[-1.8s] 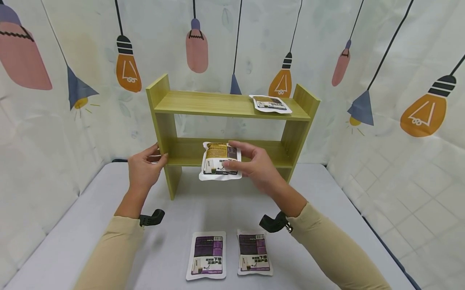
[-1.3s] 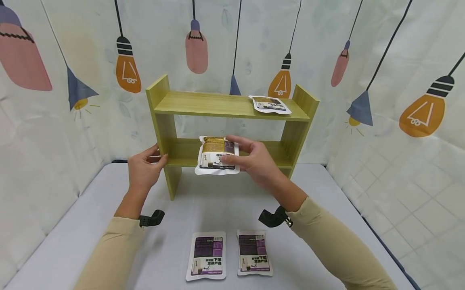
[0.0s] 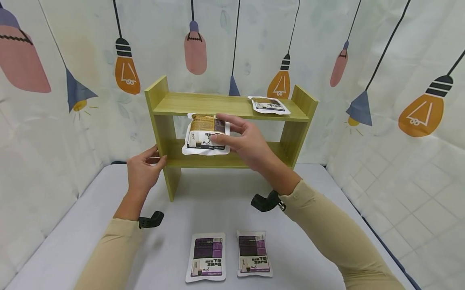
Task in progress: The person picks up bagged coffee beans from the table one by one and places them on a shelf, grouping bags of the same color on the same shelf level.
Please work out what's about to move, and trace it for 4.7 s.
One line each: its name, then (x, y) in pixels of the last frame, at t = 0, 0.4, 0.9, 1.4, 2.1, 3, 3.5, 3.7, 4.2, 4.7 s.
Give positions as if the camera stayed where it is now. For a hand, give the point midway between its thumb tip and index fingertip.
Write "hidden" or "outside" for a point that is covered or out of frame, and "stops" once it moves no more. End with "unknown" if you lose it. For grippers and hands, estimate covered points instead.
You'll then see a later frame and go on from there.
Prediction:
white coffee bag with yellow label: (207, 135) (204, 130) (203, 123) (203, 121) (202, 116) (201, 114) (201, 112) (201, 111) (200, 109) (201, 106)
right hand: (205, 126) (203, 121) (202, 115) (201, 114) (200, 112) (197, 115) (196, 111) (196, 111) stops

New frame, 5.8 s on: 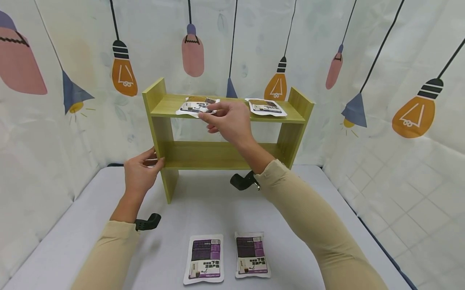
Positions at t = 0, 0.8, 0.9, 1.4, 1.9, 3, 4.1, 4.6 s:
right hand: (194, 112) (194, 109) (194, 109) (195, 108) (196, 108) (206, 129) (233, 166) (239, 184)

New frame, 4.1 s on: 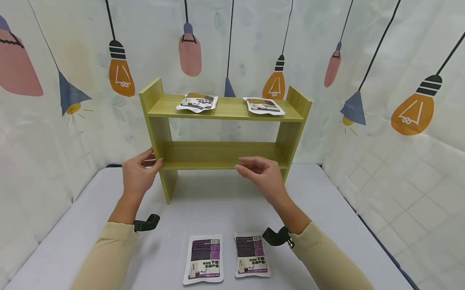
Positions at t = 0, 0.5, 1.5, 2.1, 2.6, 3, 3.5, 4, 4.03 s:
right hand: (231, 166) (238, 184) (249, 216) (247, 230) (244, 240) (242, 243) stops

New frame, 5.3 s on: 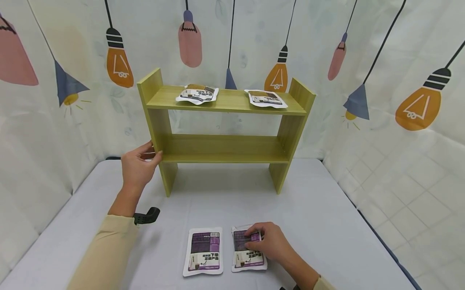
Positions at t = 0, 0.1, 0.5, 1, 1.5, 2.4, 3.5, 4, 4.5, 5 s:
white coffee bag with purple label: (248, 248) (249, 247) (248, 246) (249, 243) (247, 238) (249, 218) (255, 195) (256, 190) (257, 182) (257, 177)
right hand: (238, 246) (237, 245) (236, 243) (237, 242) (236, 236) (241, 217) (248, 194) (249, 189) (250, 181) (251, 177)

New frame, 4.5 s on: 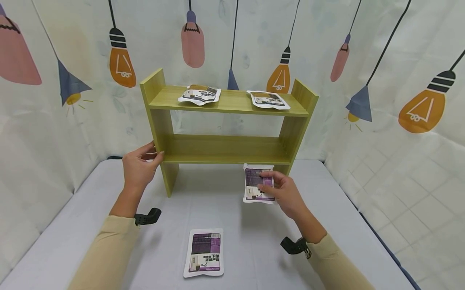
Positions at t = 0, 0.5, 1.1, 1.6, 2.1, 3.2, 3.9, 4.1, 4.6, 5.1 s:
white coffee bag with purple label: (259, 184) (259, 178) (260, 174) (260, 172) (260, 169) (259, 166) (259, 164) (259, 164) (259, 161) (258, 158)
right hand: (252, 182) (253, 178) (253, 174) (253, 172) (254, 174) (255, 172) (256, 170) stops

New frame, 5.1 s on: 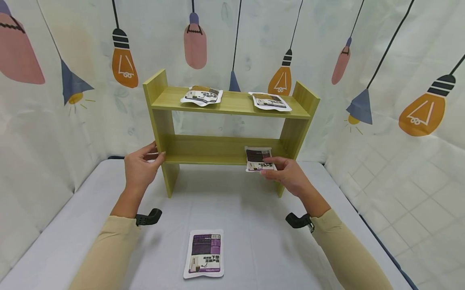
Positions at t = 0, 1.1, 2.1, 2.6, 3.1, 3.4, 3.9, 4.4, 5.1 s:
white coffee bag with purple label: (259, 159) (259, 155) (258, 153) stops
right hand: (256, 168) (256, 164) (257, 164) (258, 162) (259, 161) (259, 161) (259, 159) (259, 161) (254, 176)

